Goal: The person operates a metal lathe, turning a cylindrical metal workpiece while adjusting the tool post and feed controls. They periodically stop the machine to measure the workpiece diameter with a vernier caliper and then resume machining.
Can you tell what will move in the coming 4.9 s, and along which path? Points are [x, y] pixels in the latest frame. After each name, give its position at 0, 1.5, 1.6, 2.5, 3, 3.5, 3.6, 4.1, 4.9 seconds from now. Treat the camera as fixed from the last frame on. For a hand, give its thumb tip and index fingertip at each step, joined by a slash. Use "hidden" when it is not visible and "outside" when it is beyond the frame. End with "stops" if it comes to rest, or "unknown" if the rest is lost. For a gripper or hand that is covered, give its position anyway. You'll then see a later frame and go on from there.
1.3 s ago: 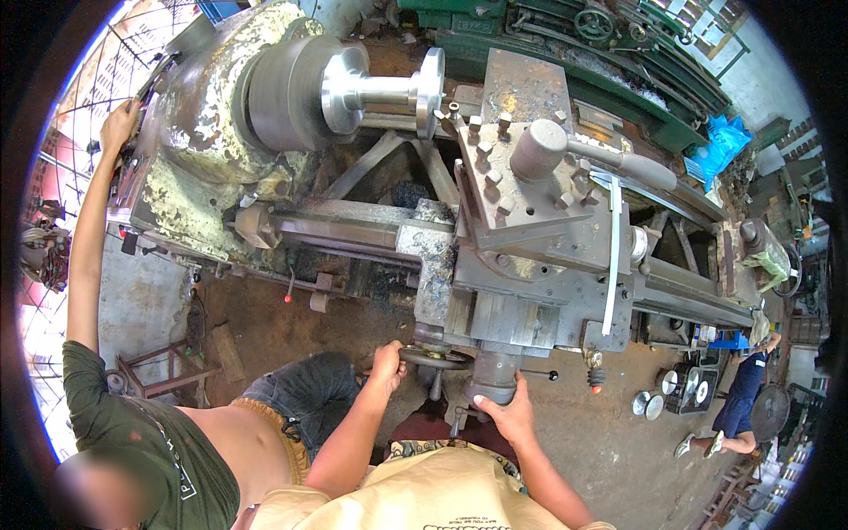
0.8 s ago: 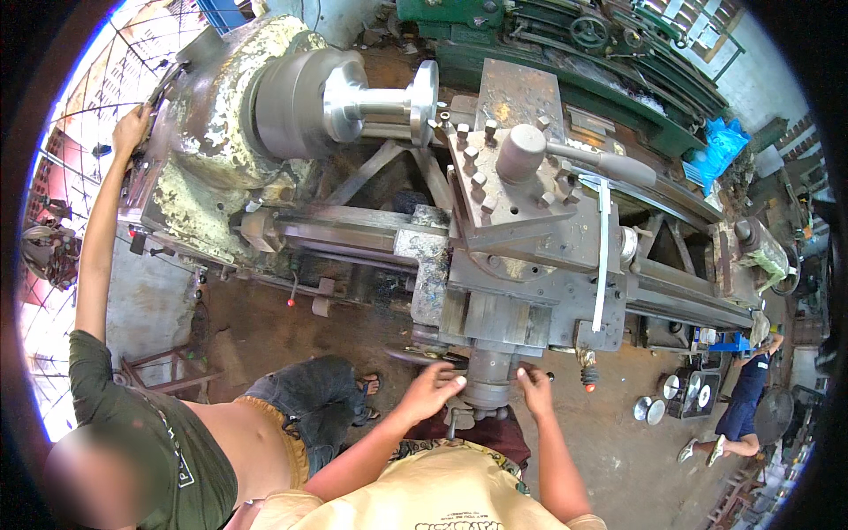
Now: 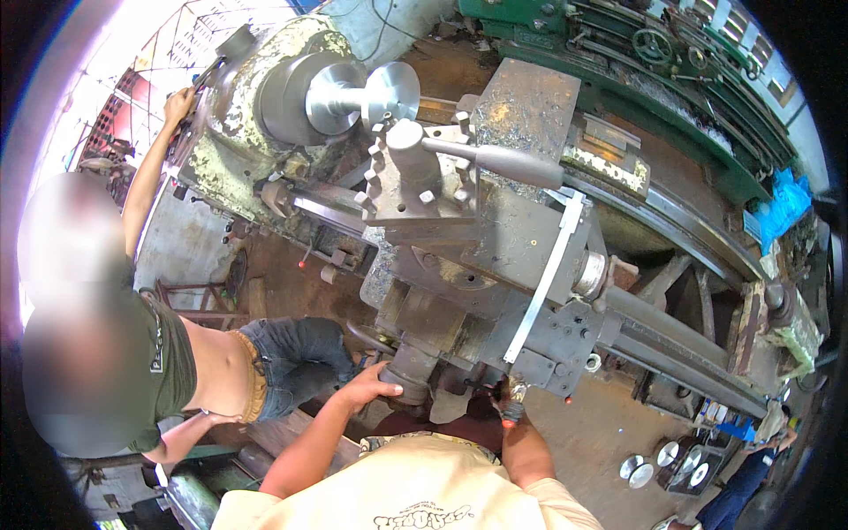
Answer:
cross-slide feed dial with crank: [408, 379] [422, 376] [421, 375] [417, 368] [420, 368] [421, 370] [421, 371] [421, 368] [396, 388]
left hand: [401, 390]/[402, 367] [411, 376]/[420, 365] [411, 377]/[422, 366] [425, 387]/[417, 370] [429, 390]/[402, 363] [409, 375]/[413, 359] [412, 378]/[415, 361] [421, 384]/[417, 365] [310, 474]/[315, 452]
right hand: [497, 380]/[494, 389] [506, 377]/[514, 384] [507, 376]/[515, 384] [504, 377]/[511, 384] [504, 378]/[510, 385] [504, 378]/[511, 383] [504, 378]/[511, 383] [505, 378]/[513, 385] [494, 373]/[504, 378]

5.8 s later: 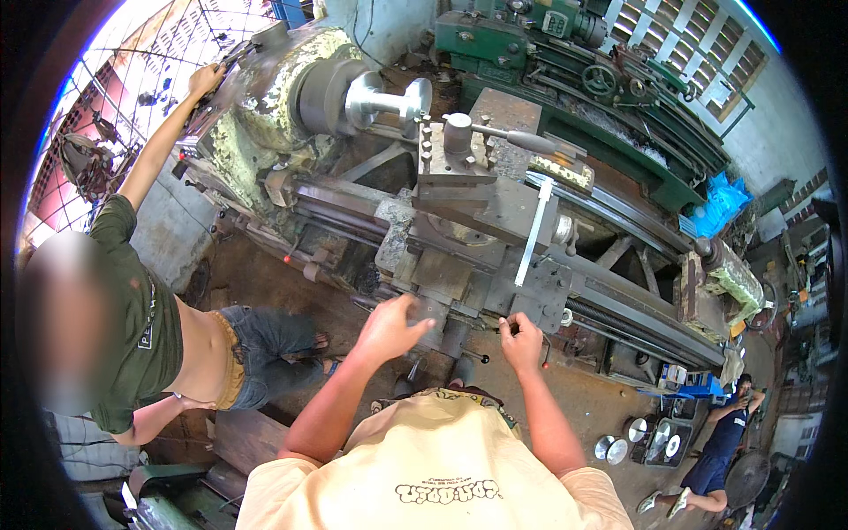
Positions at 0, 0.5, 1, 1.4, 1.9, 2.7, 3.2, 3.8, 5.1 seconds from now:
cross-slide feed dial with crank: [424, 326] [421, 332] [421, 331] [415, 330] [413, 331] [425, 317] [429, 311] [438, 303] [412, 320]
left hand: [433, 330]/[415, 314] [426, 344]/[418, 334] [432, 350]/[415, 329] [431, 349]/[395, 320] [432, 351]/[386, 321] [441, 340]/[403, 312] [447, 333]/[409, 306] [448, 319]/[419, 312] [428, 337]/[390, 304]
right hand: [502, 320]/[510, 327] [502, 320]/[509, 326] [501, 322]/[508, 328] [488, 332]/[495, 333] [478, 341]/[485, 338] [510, 355]/[509, 350] [453, 327]/[451, 321] [476, 342]/[475, 339] [626, 351]/[673, 334]

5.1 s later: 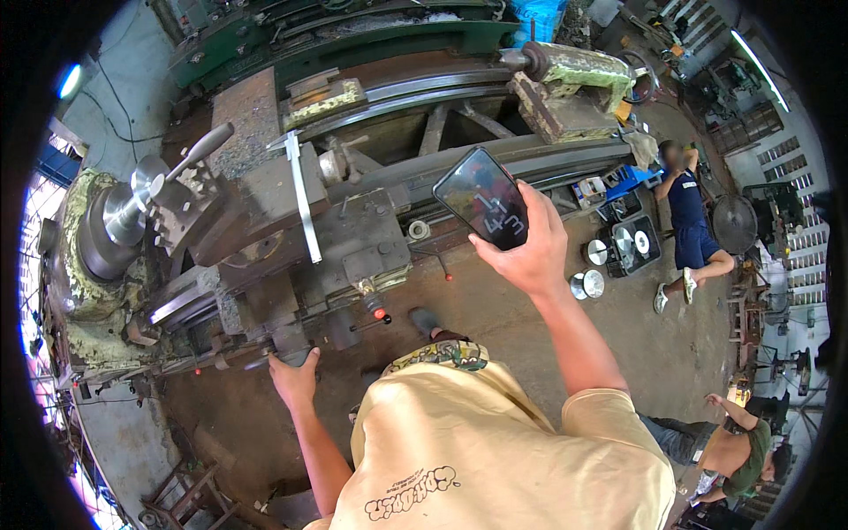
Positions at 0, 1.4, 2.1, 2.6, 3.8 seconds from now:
left hand: [315, 352]/[268, 351] [332, 347]/[283, 347] [315, 354]/[295, 351] [323, 351]/[288, 355] [307, 349]/[292, 350]
right hand: [479, 236]/[518, 182] [466, 318]/[469, 323] [337, 320]/[342, 311] stops

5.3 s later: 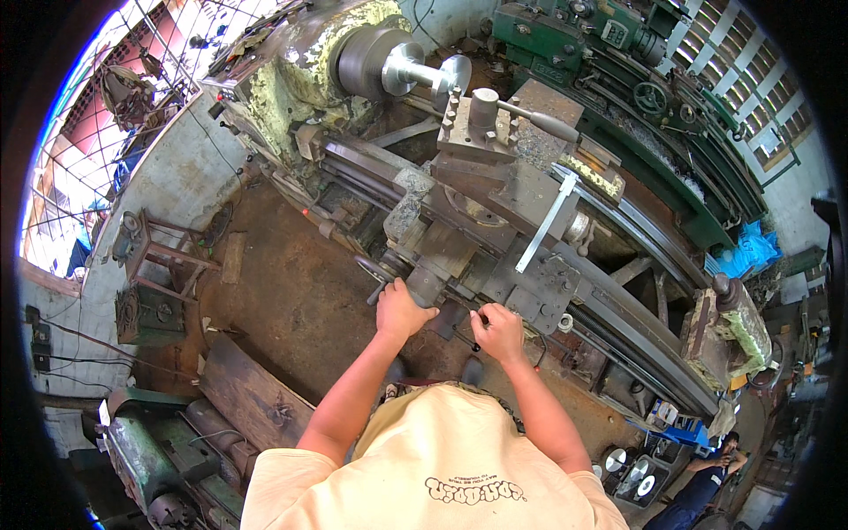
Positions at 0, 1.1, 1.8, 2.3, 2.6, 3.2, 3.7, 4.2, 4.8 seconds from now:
left hand: [433, 312]/[398, 283] [430, 311]/[397, 280] [424, 304]/[411, 297] [430, 310]/[398, 296] [434, 312]/[397, 296] [435, 314]/[399, 291] [433, 313]/[398, 291] [420, 297]/[410, 293] [425, 304]/[406, 294]

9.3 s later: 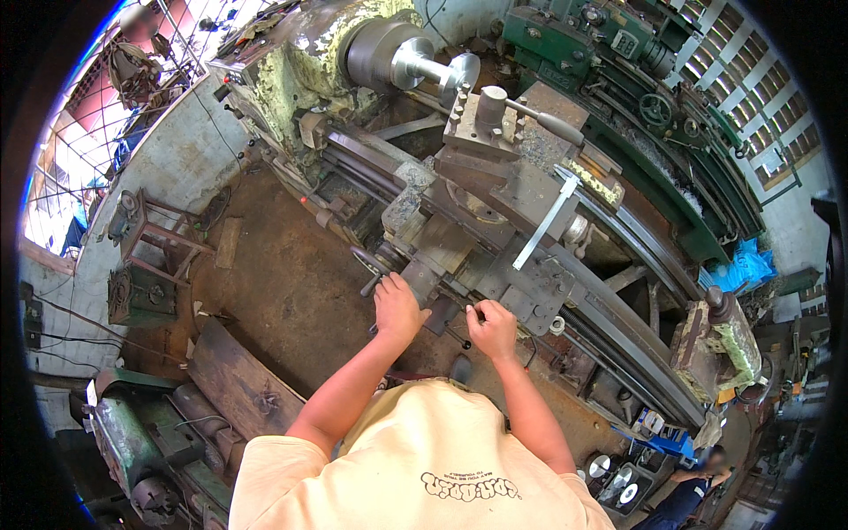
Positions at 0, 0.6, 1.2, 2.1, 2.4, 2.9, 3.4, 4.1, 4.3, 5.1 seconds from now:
left hand: [426, 312]/[391, 274] [412, 298]/[401, 289] [419, 305]/[400, 287] [425, 314]/[389, 280] [426, 314]/[389, 275] [425, 316]/[389, 273] [416, 300]/[399, 286] [423, 307]/[392, 284] [424, 308]/[390, 280] [426, 310]/[393, 273]

